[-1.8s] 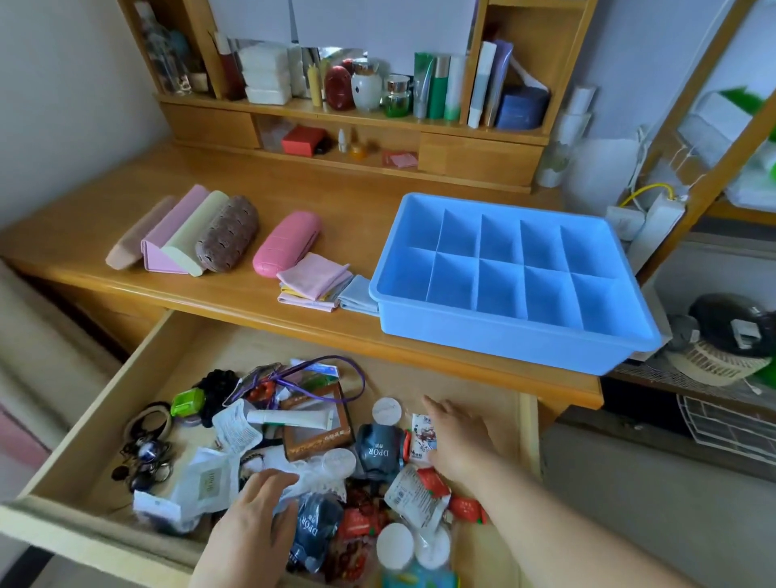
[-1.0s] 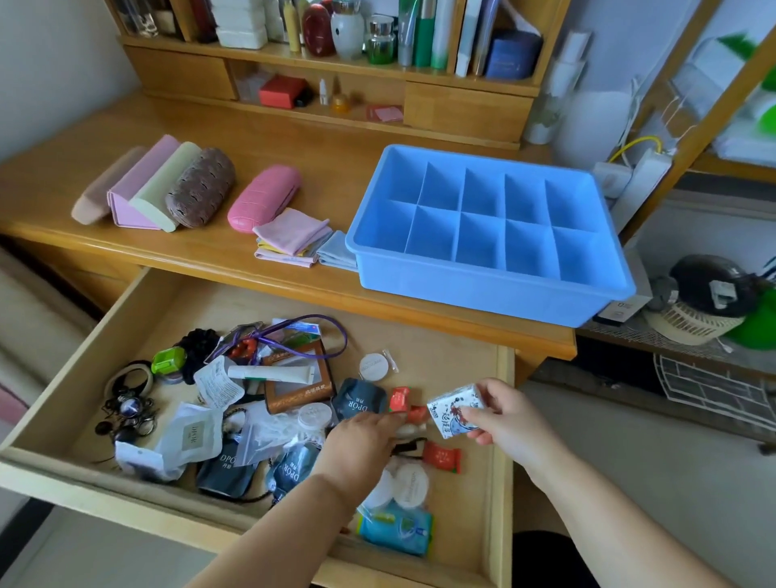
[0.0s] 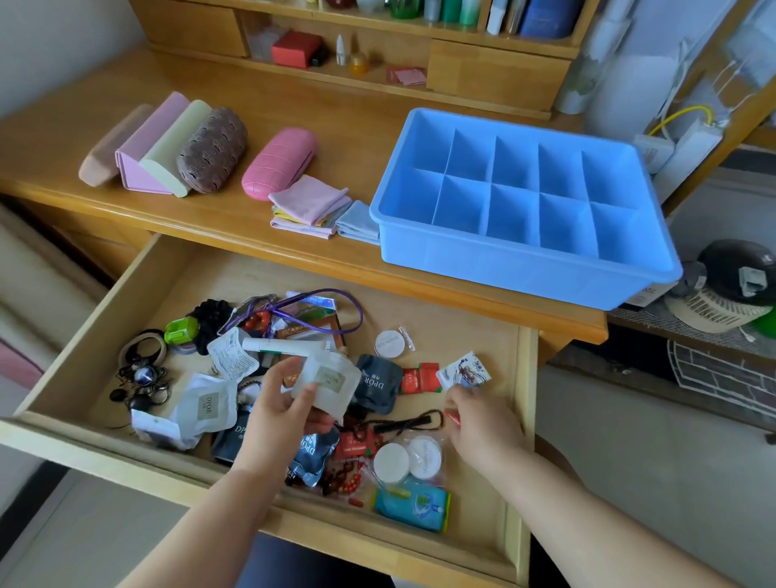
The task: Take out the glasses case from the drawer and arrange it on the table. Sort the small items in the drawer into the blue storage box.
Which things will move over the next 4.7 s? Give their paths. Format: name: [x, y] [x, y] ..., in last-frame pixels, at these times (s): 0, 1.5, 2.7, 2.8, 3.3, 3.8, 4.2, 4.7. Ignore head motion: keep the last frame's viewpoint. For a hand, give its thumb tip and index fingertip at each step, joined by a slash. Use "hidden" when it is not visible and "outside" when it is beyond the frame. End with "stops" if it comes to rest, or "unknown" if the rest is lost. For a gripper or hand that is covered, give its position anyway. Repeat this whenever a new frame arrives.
white square mask pod: [327, 382] [384, 419] stops
wrapped round white disc: [392, 462] [543, 287] hidden hidden hidden hidden hidden hidden
wrapped round white disc: [423, 457] [442, 153] hidden hidden hidden hidden hidden hidden
wrapped round white disc: hidden [439, 454] [439, 454] [439, 454] [438, 460] [428, 363] [420, 186] [408, 218]
small red packet: [453, 417] [471, 406] stops
left hand: [310, 382]/[306, 362] [420, 140]/[435, 129] [286, 368]/[309, 354] [291, 375]/[317, 360] [302, 406]/[314, 388] [309, 396]/[325, 369] stops
right hand: [458, 417]/[449, 400] [539, 282]/[539, 255] [417, 206]/[409, 209] [418, 205]/[407, 202] [437, 464]/[448, 443] [430, 367]/[442, 383] [424, 193]/[420, 168] [412, 210]/[406, 203]

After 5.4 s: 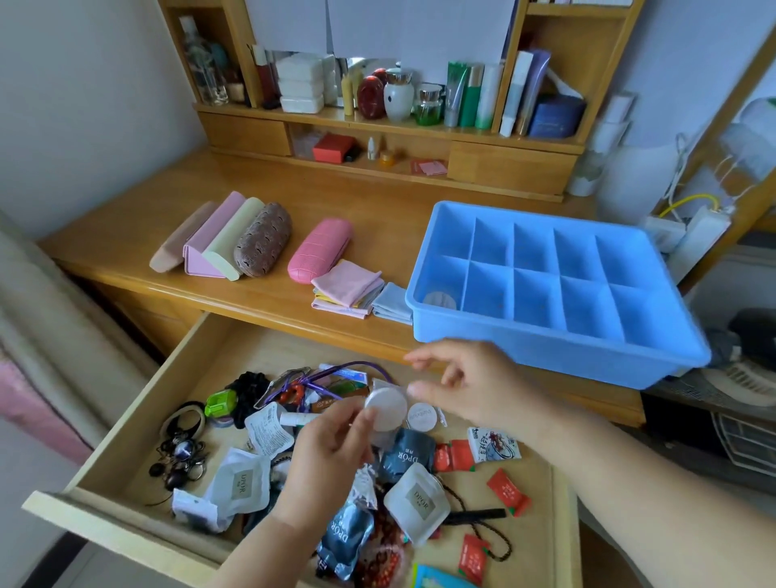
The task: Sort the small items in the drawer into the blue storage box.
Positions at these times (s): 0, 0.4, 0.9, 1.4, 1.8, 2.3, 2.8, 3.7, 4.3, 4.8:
white square mask pod: [240, 483] [240, 483] [240, 483] [240, 483] [240, 483] [240, 483] [240, 483] [254, 480] [210, 430] [235, 458]
wrapped round white disc: [386, 409] [465, 249] [435, 298] [438, 304] [438, 304] hidden hidden hidden hidden hidden
wrapped round white disc: [422, 417] [422, 417] [422, 417] [429, 417] [425, 392] [446, 280] [438, 301] stops
clear bag of floss picks: [361, 487] [361, 487] [361, 487] [361, 487] [361, 487] [361, 487] [361, 487] [361, 484] [444, 437] [371, 524]
left hand: [373, 409]/[384, 420] [345, 446]/[354, 431] [336, 459]/[345, 442] [424, 415]/[422, 391] [433, 393]/[424, 400] [315, 438]/[324, 424] [292, 463]/[302, 448] [242, 516]/[267, 448] [214, 421]/[210, 431] [320, 433]/[323, 400]
right hand: [407, 385]/[397, 363] [479, 238]/[455, 231] [431, 296]/[434, 277] [481, 300]/[470, 294] [455, 365]/[447, 351] [450, 262]/[447, 263] [429, 305]/[436, 293] [376, 548]/[359, 463] [446, 461]/[439, 436] [430, 489]/[423, 466]

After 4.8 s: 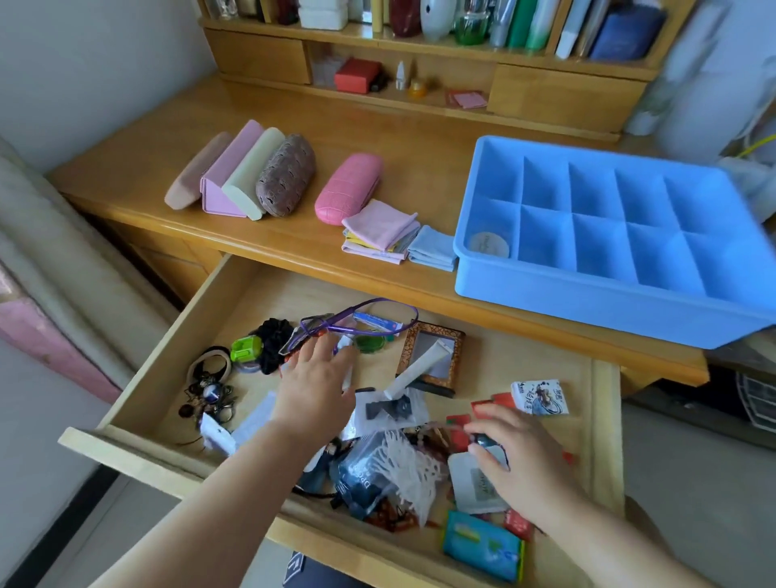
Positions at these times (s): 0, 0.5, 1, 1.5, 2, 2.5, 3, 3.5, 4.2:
small printed white box: [540, 398] [540, 398] [540, 398] [540, 398] [540, 398] [527, 407] [568, 209] [498, 189] [497, 209]
white square mask pod: [477, 481] [480, 481] [425, 473] [411, 438] [388, 429] stops
white square mask pod: [266, 403] [293, 434] stops
dark teal spout pouch: [458, 405] [458, 405] [528, 459] [520, 458] [551, 495] [564, 487] stops
clear bag of floss picks: [406, 470] [418, 485] [398, 471] [377, 456] [355, 440] stops
small red packet: [458, 430] [458, 430] [458, 430] [458, 430] [463, 428] [468, 426] [474, 416] stops
left hand: [352, 381]/[354, 349] [434, 430]/[445, 405] [409, 445]/[426, 435] [404, 426]/[416, 415] [464, 437]/[453, 417] [463, 427]/[471, 404] [512, 301]/[511, 249] [521, 279]/[502, 254] [510, 278]/[513, 228]
right hand: [467, 440]/[458, 417] [496, 486]/[480, 456] [513, 463]/[503, 410] [513, 463]/[513, 415] [555, 476]/[528, 471] [544, 412]/[517, 366] [585, 210]/[575, 177] [512, 173]/[504, 169] [509, 202]/[512, 176]

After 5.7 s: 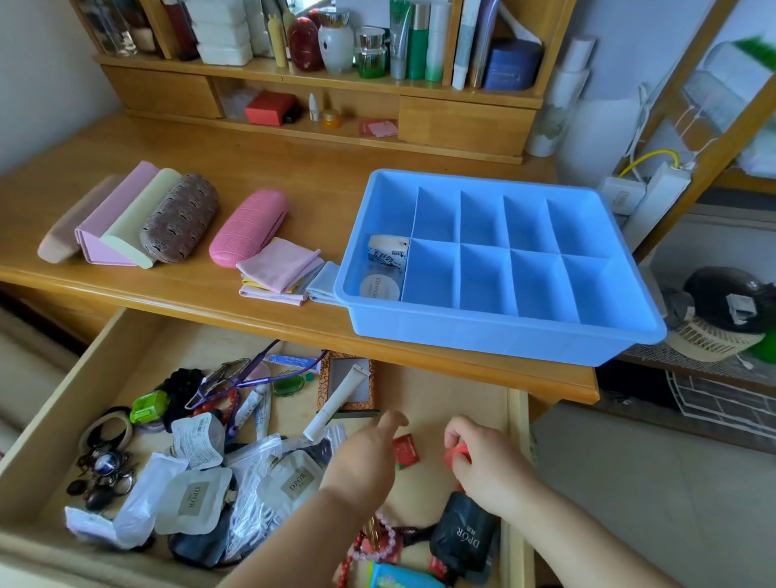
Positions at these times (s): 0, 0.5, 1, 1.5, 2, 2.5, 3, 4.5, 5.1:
dark teal spout pouch: [463, 532] [463, 532] [463, 532] [454, 534] [437, 435] stops
small red packet: [439, 566] [439, 566] [439, 566] [439, 566] [436, 562] [445, 544] [415, 490] hidden hidden
small red packet: [381, 536] [381, 536] [381, 536] [378, 539] [387, 540] [333, 479] [368, 438] hidden hidden
pink bead bracelet: [375, 538] [375, 538] [374, 540] [344, 454] stops
left hand: [383, 434]/[400, 416] [384, 453]/[393, 442] [377, 527]/[369, 517] [360, 520]/[382, 513] [365, 546]/[374, 524] [348, 497]/[361, 492] [391, 444]/[406, 432] [310, 453]/[319, 439] [311, 453]/[328, 434]
right hand: [454, 449]/[446, 449] [484, 477]/[463, 466] [464, 467]/[463, 473] [454, 515]/[452, 493] [437, 569]/[437, 533] [408, 495]/[417, 529] [375, 416]/[387, 489] [375, 230]/[390, 225] [392, 240]/[390, 245]

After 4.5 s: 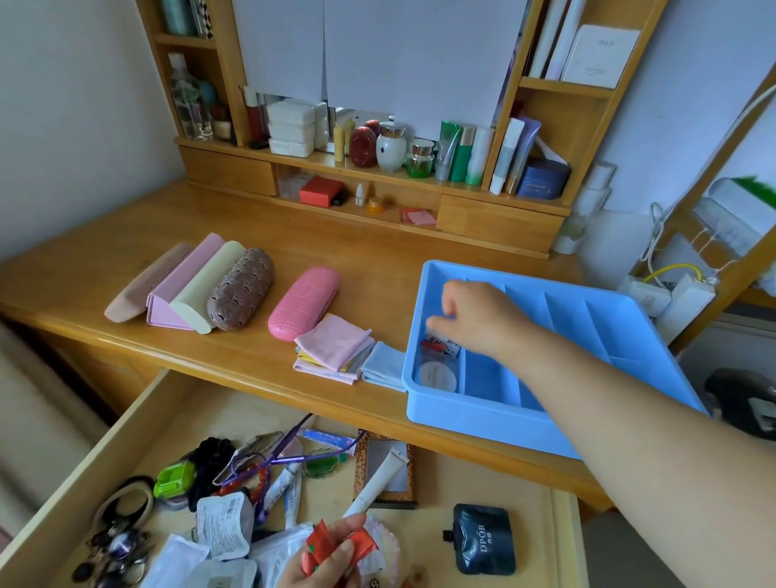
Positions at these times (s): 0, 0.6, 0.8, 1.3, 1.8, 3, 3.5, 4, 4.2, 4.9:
left hand: [350, 550]/[364, 535] [351, 551]/[369, 529] [352, 555]/[373, 532] [378, 503]/[377, 482] [403, 412]/[426, 397] [424, 391]/[434, 385] [425, 390]/[433, 378] [451, 436]/[442, 362] [471, 456]/[462, 381] [398, 370]/[419, 369]
right hand: [434, 320]/[451, 317] [451, 331]/[450, 336] [448, 320]/[448, 326] [456, 319]/[463, 331] [473, 318]/[467, 317] [470, 325]/[474, 327] [448, 333]/[444, 342] [421, 420]/[407, 404] [420, 426]/[425, 424] [477, 313]/[477, 311]

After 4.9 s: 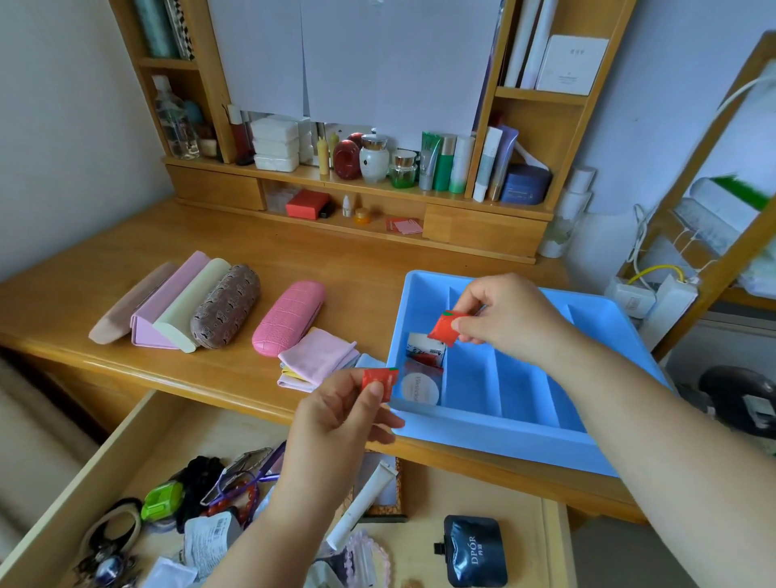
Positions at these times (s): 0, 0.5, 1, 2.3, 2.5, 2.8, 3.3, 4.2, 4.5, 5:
white square mask pod: outside outside outside outside outside outside outside outside [187, 553] outside
clear bag of floss picks: hidden hidden hidden hidden hidden hidden outside outside [381, 574] outside
white pod with printed label: [210, 542] [210, 542] [210, 542] [210, 542] [210, 542] [210, 542] [210, 542] [210, 542] [127, 545] [151, 534]
left hand: [375, 384]/[395, 382] [406, 389]/[406, 402] [407, 385]/[408, 400] [404, 398]/[419, 389] [402, 410]/[419, 397] [328, 533]/[345, 523] outside/[270, 561] outside/[238, 553] [201, 566]/[199, 537] outside
right hand: [455, 323]/[454, 322] [432, 351]/[429, 355] [423, 354]/[420, 364] [449, 348]/[434, 356] [436, 349]/[432, 362] [463, 559]/[453, 567] outside outside outside/[371, 578] outside

